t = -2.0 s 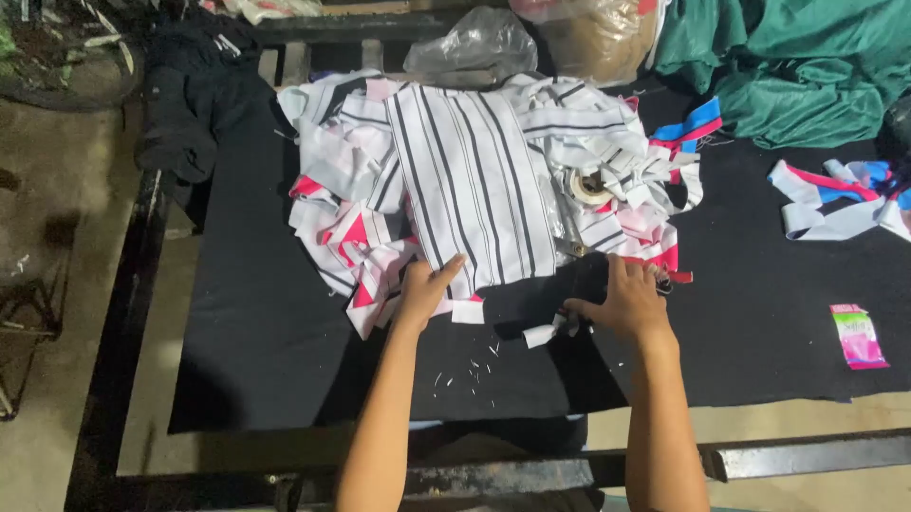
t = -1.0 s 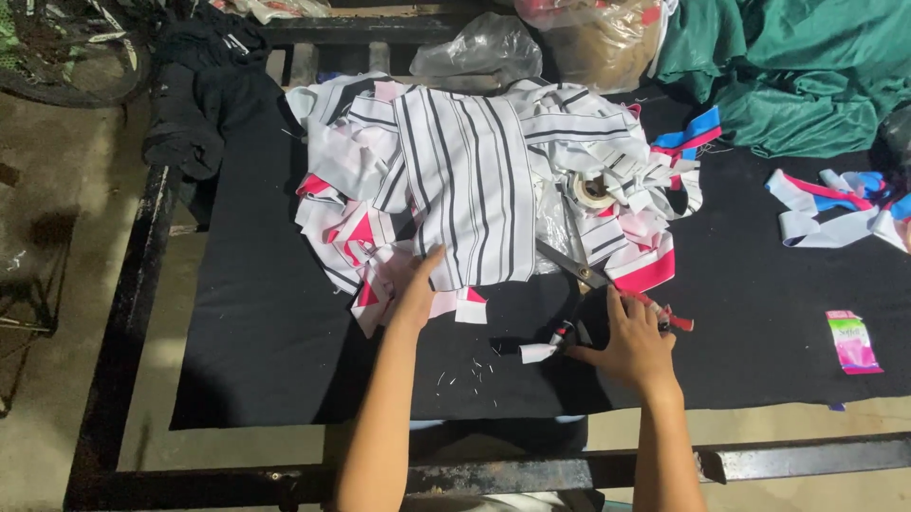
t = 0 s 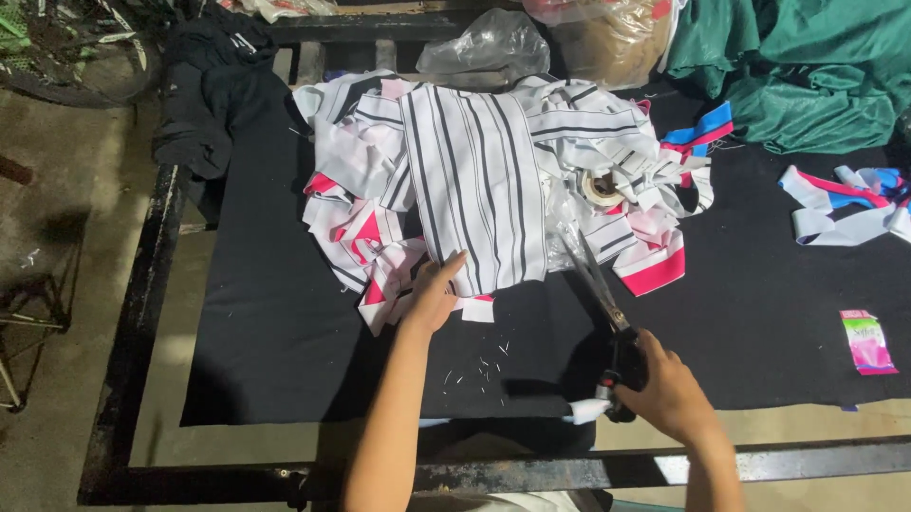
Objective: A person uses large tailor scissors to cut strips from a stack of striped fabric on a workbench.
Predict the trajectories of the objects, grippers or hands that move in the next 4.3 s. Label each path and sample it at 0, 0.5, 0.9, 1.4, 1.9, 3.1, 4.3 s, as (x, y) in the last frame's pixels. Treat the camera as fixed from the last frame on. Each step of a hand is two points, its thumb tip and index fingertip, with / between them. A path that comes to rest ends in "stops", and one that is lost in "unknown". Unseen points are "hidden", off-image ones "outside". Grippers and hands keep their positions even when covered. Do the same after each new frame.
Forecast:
large tailor scissors: (616, 317) (612, 337) (600, 279) (593, 220) (591, 217) (592, 234) (590, 218)
white fabric panel with black stripes: (474, 188) (476, 186) (476, 185) (477, 182) (474, 181) (513, 108) (479, 185)
left hand: (459, 252)/(459, 256) (460, 252)/(463, 244) (462, 250)/(467, 243) (467, 246)/(462, 242) (455, 249)/(459, 247) (491, 157)/(490, 151) (457, 260)/(448, 263)
right hand: (615, 391)/(637, 331) (649, 402)/(620, 360) (641, 348)/(606, 293) (584, 280)/(595, 236) (561, 274)/(576, 251) (570, 98)/(573, 74) (583, 283)/(601, 254)

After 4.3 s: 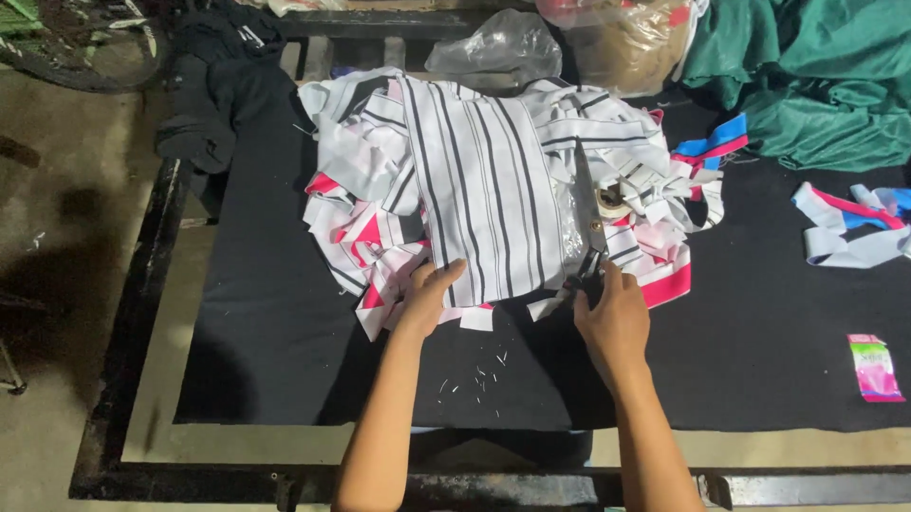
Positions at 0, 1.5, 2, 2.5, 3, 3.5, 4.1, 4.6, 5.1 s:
large tailor scissors: (595, 230) (586, 249) (586, 245) (575, 246) (578, 251) (578, 254) (585, 248) (561, 351) (524, 394)
left hand: (457, 267)/(448, 268) (455, 247)/(463, 244) (463, 250)/(466, 246) (473, 264)/(472, 254) (466, 254)/(476, 251) (465, 261)/(468, 257) (465, 251)/(450, 253) (455, 249)/(452, 244) (454, 251)/(435, 257)
right hand: (584, 296)/(604, 267) (590, 280)/(568, 258) (628, 271)/(555, 262) (618, 324)/(555, 288) (578, 302)/(556, 294) (566, 283)/(546, 280) (587, 270)/(556, 276) (572, 428)/(540, 390) (521, 453)/(508, 442)

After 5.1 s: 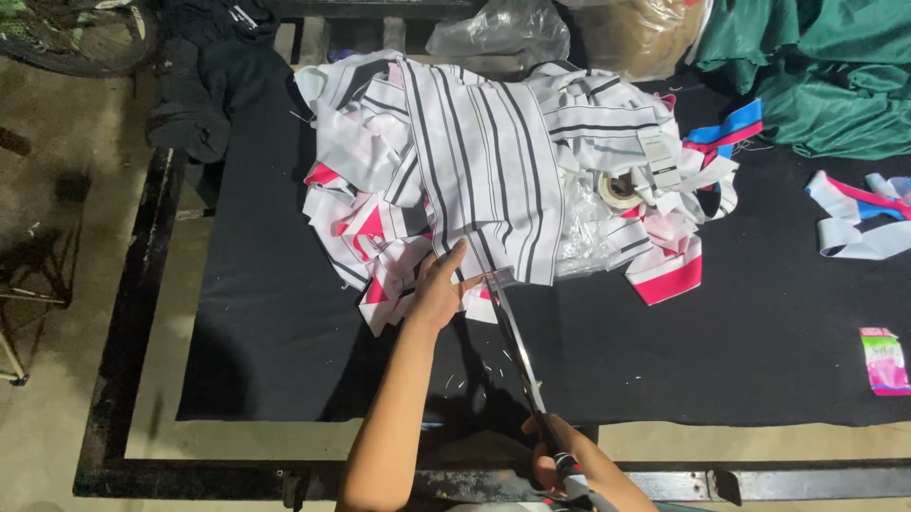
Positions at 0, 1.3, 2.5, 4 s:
large tailor scissors: (532, 387) (528, 380) (525, 378) (498, 287)
left hand: (460, 242)/(439, 248) (486, 271)/(475, 280) (489, 267)/(478, 273) (470, 225)/(475, 226)
right hand: (531, 448)/(517, 436) (527, 435)/(511, 423) (528, 448)/(512, 428) (498, 351)/(484, 337)

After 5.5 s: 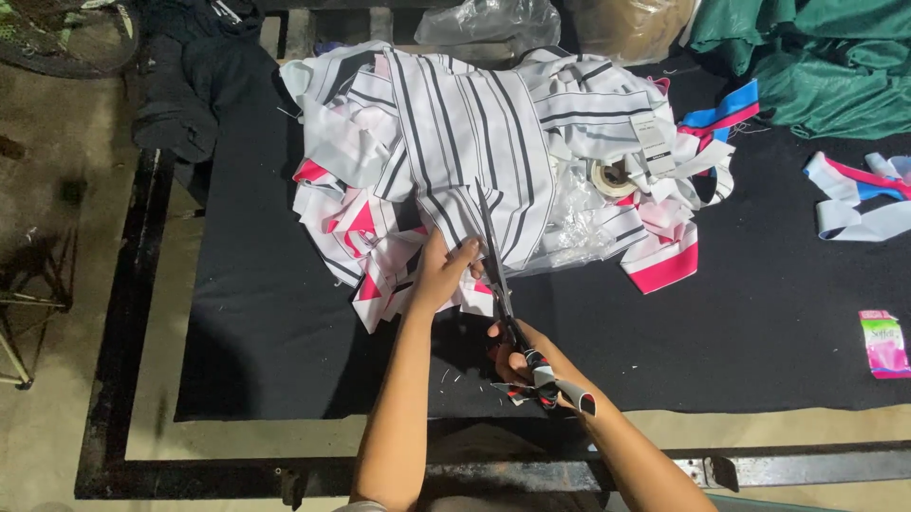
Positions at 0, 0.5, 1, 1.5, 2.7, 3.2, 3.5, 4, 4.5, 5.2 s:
left hand: (479, 238)/(474, 229) (469, 236)/(467, 216) (473, 238)/(466, 211) (476, 236)/(466, 204) (483, 236)/(470, 204) (479, 236)/(471, 209) (479, 238)/(470, 208) (476, 237)/(469, 209) (471, 236)/(464, 210) (475, 237)/(472, 222)

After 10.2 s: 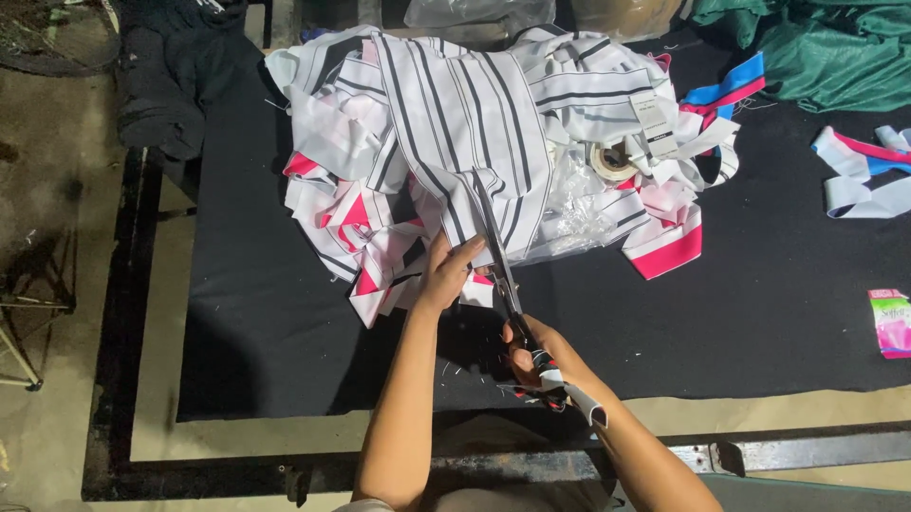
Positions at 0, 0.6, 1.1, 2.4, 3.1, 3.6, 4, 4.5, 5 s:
large tailor scissors: (507, 282) (507, 281) (507, 282) (634, 190) (636, 197) (636, 197) (636, 197) (636, 197) hidden
white fabric panel with black stripes: (468, 142) (469, 141) (469, 144) (470, 149) (470, 159) (472, 156) (469, 157) (520, 347) outside
left hand: (480, 232)/(479, 220) (478, 237)/(477, 229) (479, 235)/(479, 225) (421, 221)/(424, 223) (450, 227)/(433, 216) (452, 219)/(449, 225) (452, 224)/(449, 223) (463, 435)/(469, 423) (469, 102)/(437, 25)
right hand: (509, 352)/(499, 348) (507, 353)/(501, 350) (503, 354)/(499, 349) (618, 253)/(663, 218) (538, 223)/(545, 216) (534, 226)/(548, 225) (528, 233)/(537, 226) (592, 397)/(632, 371) (629, 80)/(590, 106)

